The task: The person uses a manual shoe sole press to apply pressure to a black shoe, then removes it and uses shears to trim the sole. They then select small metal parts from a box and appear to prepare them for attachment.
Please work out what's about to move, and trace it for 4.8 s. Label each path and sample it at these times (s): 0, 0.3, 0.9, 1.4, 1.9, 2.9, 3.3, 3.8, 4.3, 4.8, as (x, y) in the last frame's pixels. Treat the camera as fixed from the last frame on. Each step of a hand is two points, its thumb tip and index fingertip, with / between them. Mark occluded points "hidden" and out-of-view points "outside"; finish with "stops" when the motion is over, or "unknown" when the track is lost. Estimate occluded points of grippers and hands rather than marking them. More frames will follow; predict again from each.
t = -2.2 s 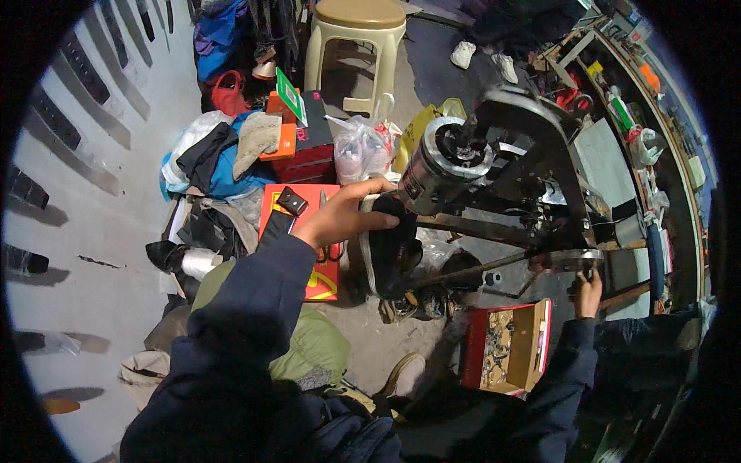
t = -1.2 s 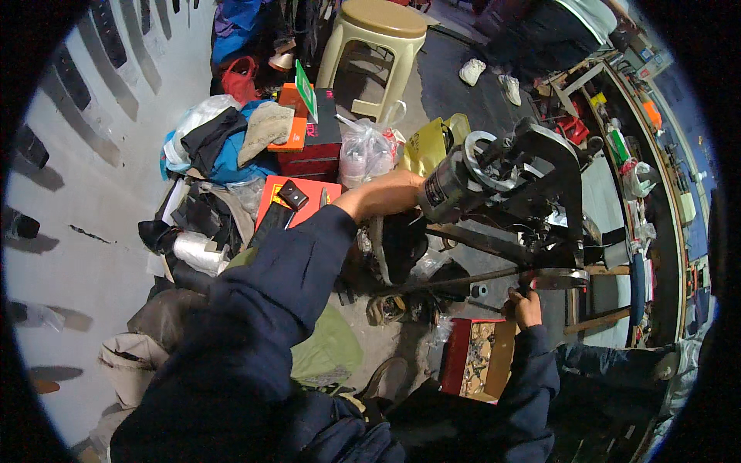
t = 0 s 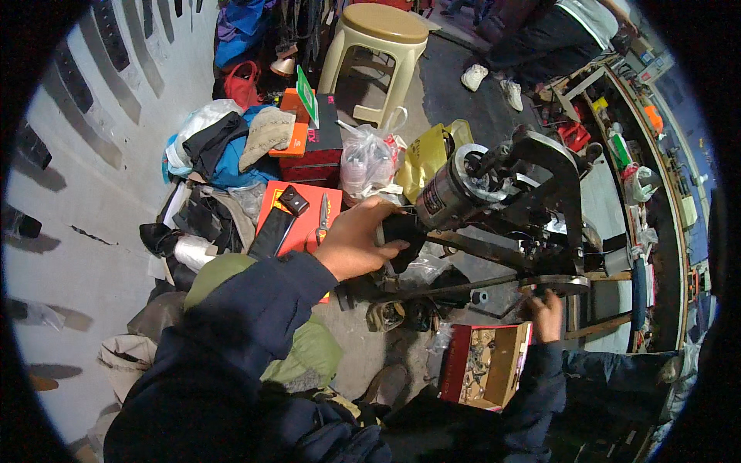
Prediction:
black shoe with white sole: (401, 237) (402, 234) (403, 246) (403, 242) (403, 242) (396, 241) (392, 250) (402, 244) stops
left hand: (403, 248)/(401, 212) (402, 250)/(400, 217) (395, 234)/(398, 208) (388, 208)/(417, 181) (381, 223)/(398, 198) (399, 228)/(405, 207) (406, 194)/(419, 192) (408, 237)/(418, 214) (405, 252)/(404, 221) (405, 252)/(403, 217)
right hand: (536, 293)/(537, 291) (579, 293)/(579, 295) (514, 296)/(515, 299) (512, 299)/(512, 300) (511, 298)/(512, 301) (539, 304)/(542, 300) (515, 303)/(514, 303) (516, 300)/(516, 303) (570, 291)/(573, 289) (528, 304)/(528, 301)

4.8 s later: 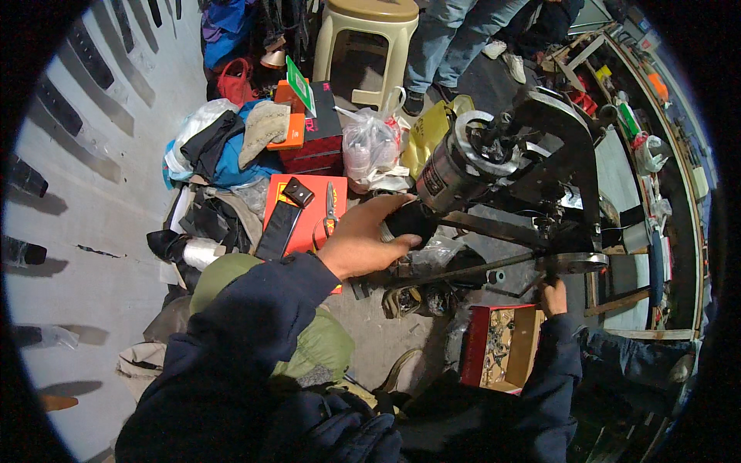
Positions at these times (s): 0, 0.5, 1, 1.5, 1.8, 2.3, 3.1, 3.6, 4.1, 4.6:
black shoe with white sole: (409, 225) (404, 229) (407, 228) (400, 237) (400, 226) (401, 234) (404, 224) (404, 223) (400, 238) (409, 230)
left hand: (413, 237)/(409, 201) (418, 212)/(428, 163) (412, 236)/(404, 183) (404, 224)/(407, 196) (408, 223)/(407, 189) (413, 163)/(417, 172) (404, 233)/(405, 197) (405, 235)/(400, 202) (388, 205)/(403, 188) (429, 225)/(411, 173)
right hand: (546, 282)/(546, 278) (531, 281)/(529, 278) (529, 277)/(531, 282) (591, 269)/(593, 266) (565, 278)/(567, 274) (530, 276)/(531, 280) (531, 282)/(529, 278) (589, 272)/(592, 270) (527, 277)/(529, 279) (527, 276)/(529, 276)

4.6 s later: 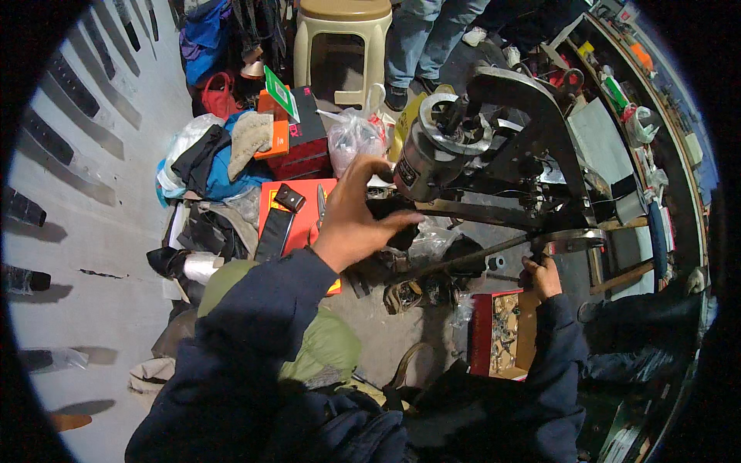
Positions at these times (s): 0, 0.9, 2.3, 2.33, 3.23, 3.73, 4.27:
left hand: (416, 216)/(392, 167) (394, 215)/(392, 191) (397, 235)/(385, 198) (399, 236)/(386, 198) (364, 176)/(360, 175) (384, 202)/(391, 158) (415, 211)/(404, 171)
right hand: (526, 259)/(528, 259) (578, 254)/(580, 247) (592, 246)/(593, 245) (592, 247)/(594, 244) (525, 259)/(526, 263) stops

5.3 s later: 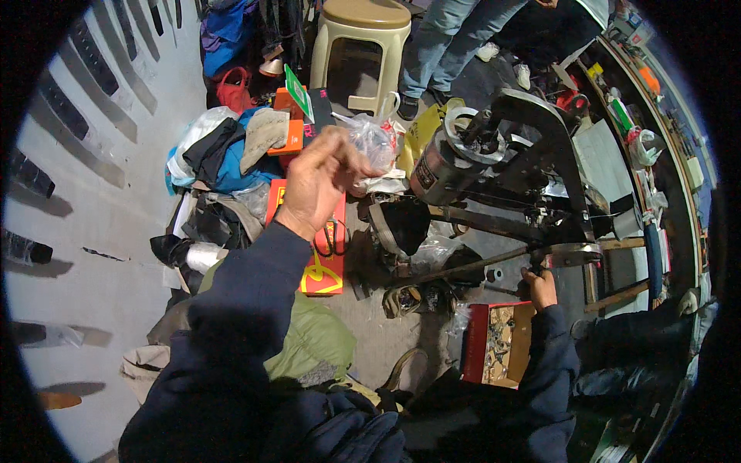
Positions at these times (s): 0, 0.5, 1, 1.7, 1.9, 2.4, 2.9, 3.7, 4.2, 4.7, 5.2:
left hand: (330, 137)/(348, 141) (432, 223)/(435, 156) (416, 230)/(408, 161) (403, 220)/(402, 194) (405, 216)/(407, 192) (395, 178)/(405, 184) (415, 205)/(417, 192) (402, 231)/(398, 201) (387, 205)/(397, 177) (413, 231)/(398, 185) (404, 224)/(401, 195)
right hand: (527, 272)/(529, 273) (524, 270)/(527, 273) (525, 270)/(526, 272) (568, 264)/(568, 262) (590, 265)/(590, 266) (526, 275)/(528, 278) (526, 274)/(527, 274) (576, 268)/(582, 263) (518, 269)/(518, 275) (521, 268)/(522, 274) (588, 260)/(588, 263)

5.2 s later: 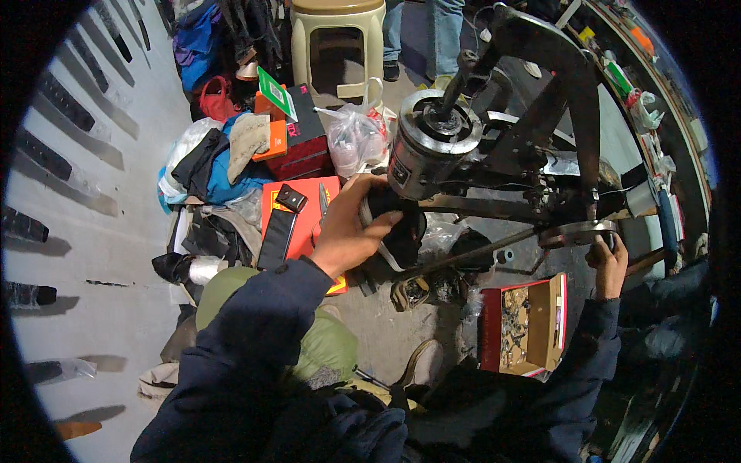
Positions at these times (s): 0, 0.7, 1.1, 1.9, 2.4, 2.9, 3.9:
left hand: (396, 219)/(388, 187) (426, 242)/(398, 156) (407, 228)/(413, 178) (395, 223)/(387, 188) (427, 212)/(412, 178) (398, 222)/(390, 183) (418, 238)/(422, 172)
right hand: (600, 236)/(601, 239) (534, 254)/(537, 258) (537, 253)/(539, 256) (560, 256)/(563, 253) (535, 251)/(538, 255) (576, 240)/(577, 240) (539, 253)/(542, 255)

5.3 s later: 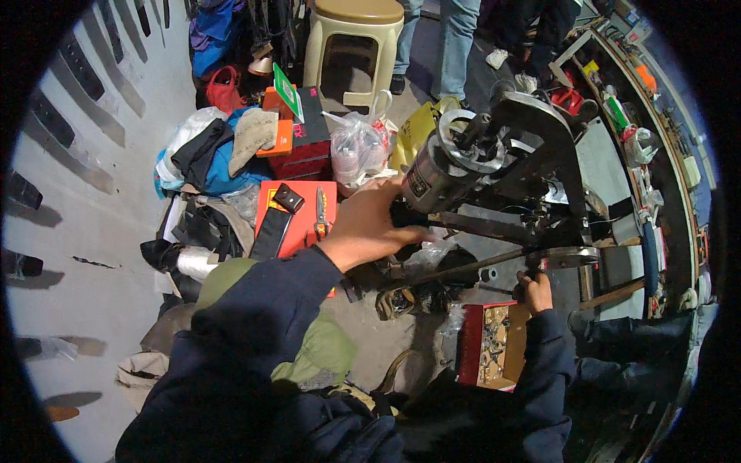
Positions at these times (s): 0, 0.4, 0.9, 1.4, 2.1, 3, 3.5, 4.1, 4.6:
left hand: (424, 232)/(411, 195) (397, 230)/(402, 191) (402, 225)/(403, 172) (423, 261)/(441, 184) (405, 236)/(400, 197) (417, 233)/(411, 186) (399, 226)/(406, 182) (420, 252)/(402, 165) (409, 237)/(419, 178)
right hand: (522, 275)/(523, 275) (542, 270)/(545, 267) (561, 275)/(563, 269) (526, 275)/(529, 275) (583, 267)/(585, 265) (521, 273)/(523, 278) (566, 269)/(572, 261) (526, 280)/(527, 279) (524, 278)/(527, 280)

